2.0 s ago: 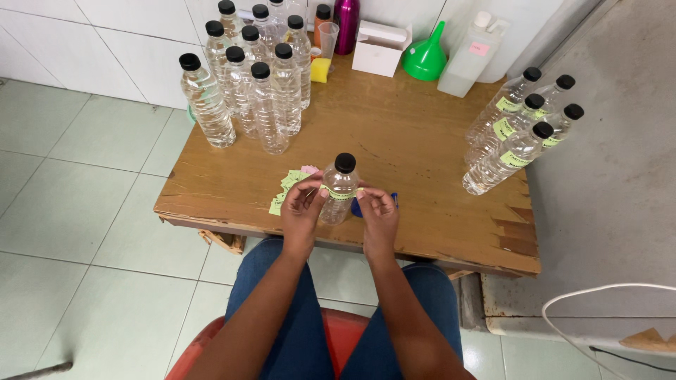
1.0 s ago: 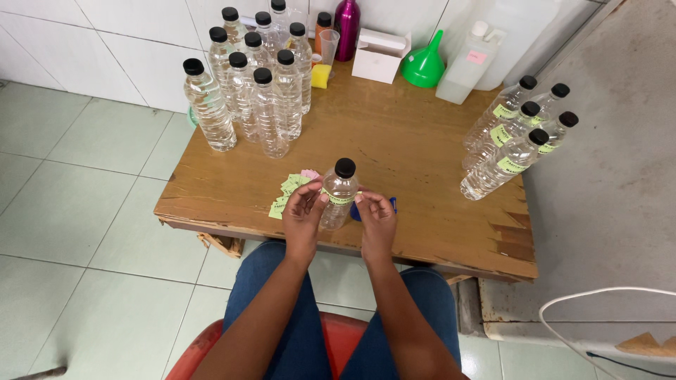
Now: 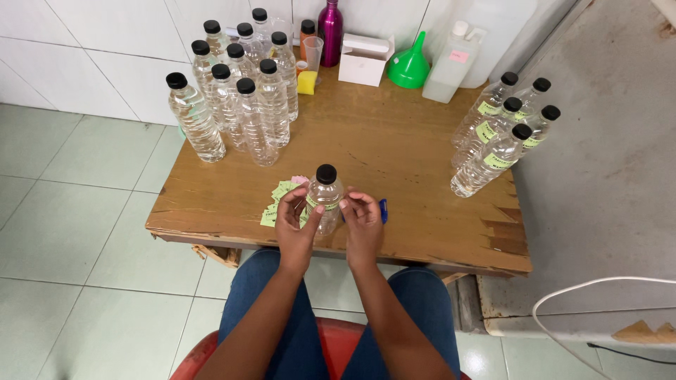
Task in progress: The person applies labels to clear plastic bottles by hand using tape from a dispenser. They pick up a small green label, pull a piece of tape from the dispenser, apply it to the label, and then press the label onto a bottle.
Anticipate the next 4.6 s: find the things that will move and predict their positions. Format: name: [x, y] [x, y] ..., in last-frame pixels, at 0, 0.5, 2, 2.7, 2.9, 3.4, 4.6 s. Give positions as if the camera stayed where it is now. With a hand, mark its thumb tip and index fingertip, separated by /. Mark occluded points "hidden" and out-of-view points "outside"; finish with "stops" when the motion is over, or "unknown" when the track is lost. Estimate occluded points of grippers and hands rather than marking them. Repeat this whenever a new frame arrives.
right hand: [342, 200]/[353, 196] [341, 202]/[350, 185] [346, 191]/[346, 183] [354, 187]/[349, 186] [354, 186]/[349, 184] [353, 188]/[349, 186] [352, 199]/[346, 177]

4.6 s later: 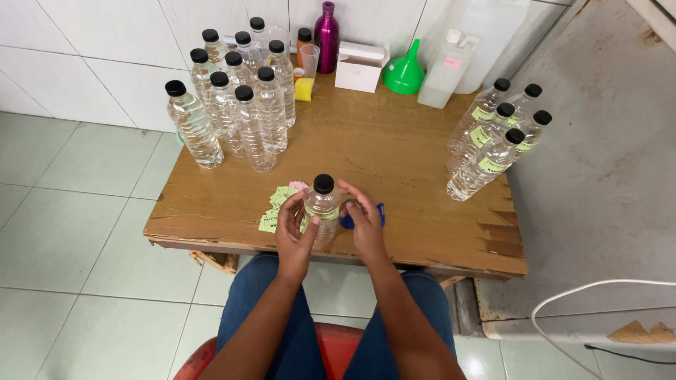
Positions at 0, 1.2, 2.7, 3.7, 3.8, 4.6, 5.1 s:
left hand: [321, 218]/[303, 195] [327, 217]/[304, 195] [330, 220]/[303, 195] [327, 220]/[301, 196] [325, 221]/[300, 195] [312, 231]/[299, 195] [306, 251]/[295, 204]
right hand: [349, 203]/[343, 182] [355, 194]/[350, 194] [348, 200]/[343, 193] [350, 207]/[356, 184] [351, 213]/[358, 187] [315, 230]/[351, 201] [311, 232]/[344, 201]

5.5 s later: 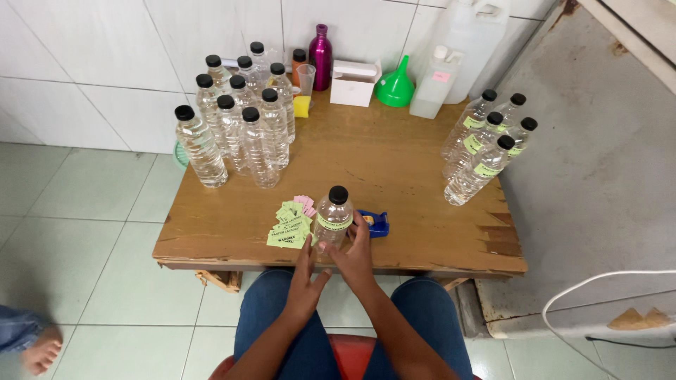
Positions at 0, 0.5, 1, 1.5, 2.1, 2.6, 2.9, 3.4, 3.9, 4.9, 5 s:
clear plastic bottle with black cap and green label: [332, 224] [334, 220] [355, 212] [472, 195] [539, 178] [527, 175] [519, 175] [520, 171] [520, 171] [516, 175] [516, 175]
left hand: [329, 270]/[309, 235] [340, 276]/[314, 242] [345, 275]/[323, 240] [351, 277]/[348, 249] [354, 284]/[347, 251] [359, 285]/[352, 252] stops
right hand: [322, 244]/[352, 210] [321, 242]/[344, 219] [334, 235]/[360, 206] [446, 208]/[478, 192] [513, 190]/[545, 183] [504, 186]/[526, 179] [498, 187]/[527, 179] [500, 183]/[520, 173] [500, 183]/[525, 173] [494, 205]/[529, 198] [490, 209]/[525, 202]

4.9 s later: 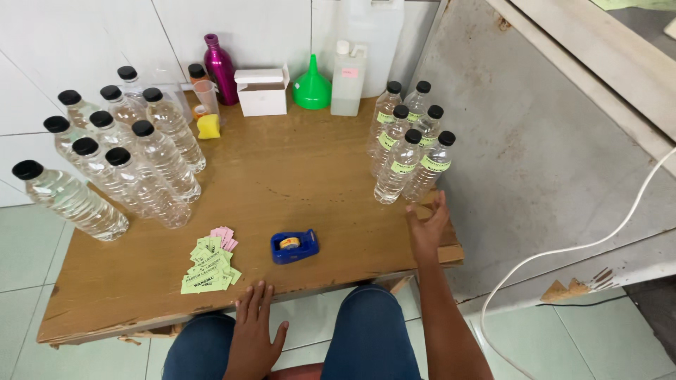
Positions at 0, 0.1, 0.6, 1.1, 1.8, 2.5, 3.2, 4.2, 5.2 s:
right hand: [410, 207]/[443, 192] [406, 211]/[440, 197] [360, 243]/[388, 226] [301, 287]/[314, 264] [302, 291]/[299, 280] [316, 264]/[319, 254] [298, 234]/[301, 232] [293, 231]/[311, 242] [293, 235]/[317, 240]

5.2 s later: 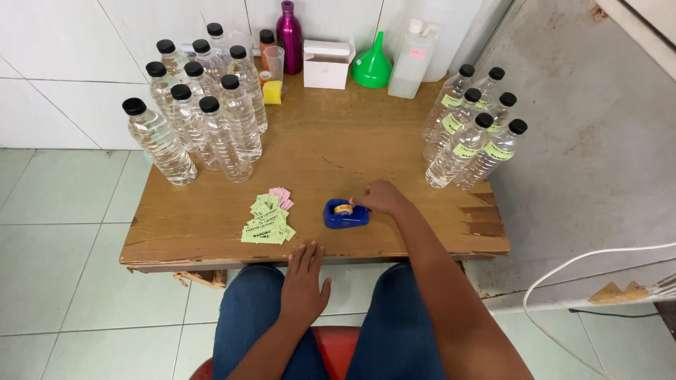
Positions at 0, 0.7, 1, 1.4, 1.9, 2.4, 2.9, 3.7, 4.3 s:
strip of clear tape: hidden hidden [365, 199] [379, 196] [387, 195] [387, 198] [390, 200] stops
left hand: [328, 278]/[322, 247] [348, 222]/[345, 200] stops
right hand: [350, 201]/[372, 209] [357, 200]/[369, 207] [368, 193]/[375, 197] [375, 196]/[390, 197] [380, 193]/[402, 189] [377, 197]/[403, 191] [373, 197]/[402, 197] [371, 202]/[399, 199] [366, 212]/[393, 200]

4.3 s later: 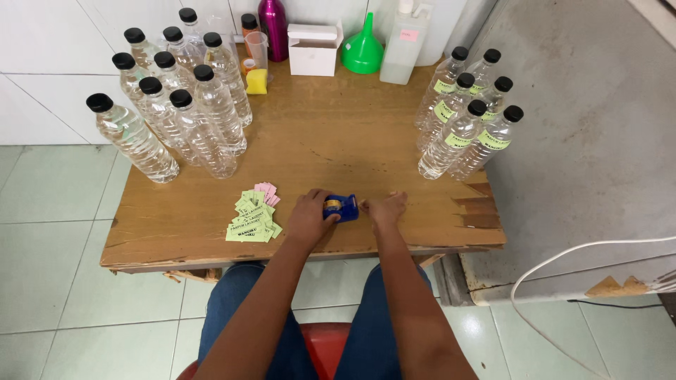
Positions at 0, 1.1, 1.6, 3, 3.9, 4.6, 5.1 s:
strip of clear tape: [379, 199] [378, 200] [352, 209] [310, 225] [307, 232] stops
left hand: [337, 217]/[331, 194] [332, 223]/[306, 191] [331, 219]/[329, 221] [277, 219]/[282, 223] [273, 222]/[273, 225] [271, 225]/[272, 229] [281, 234]/[280, 230]
right hand: [356, 208]/[383, 195] [361, 203]/[389, 194] [343, 214]/[368, 199] [346, 241]/[341, 228] [336, 246]/[337, 234] [342, 245]/[338, 235] [340, 233]/[345, 226]

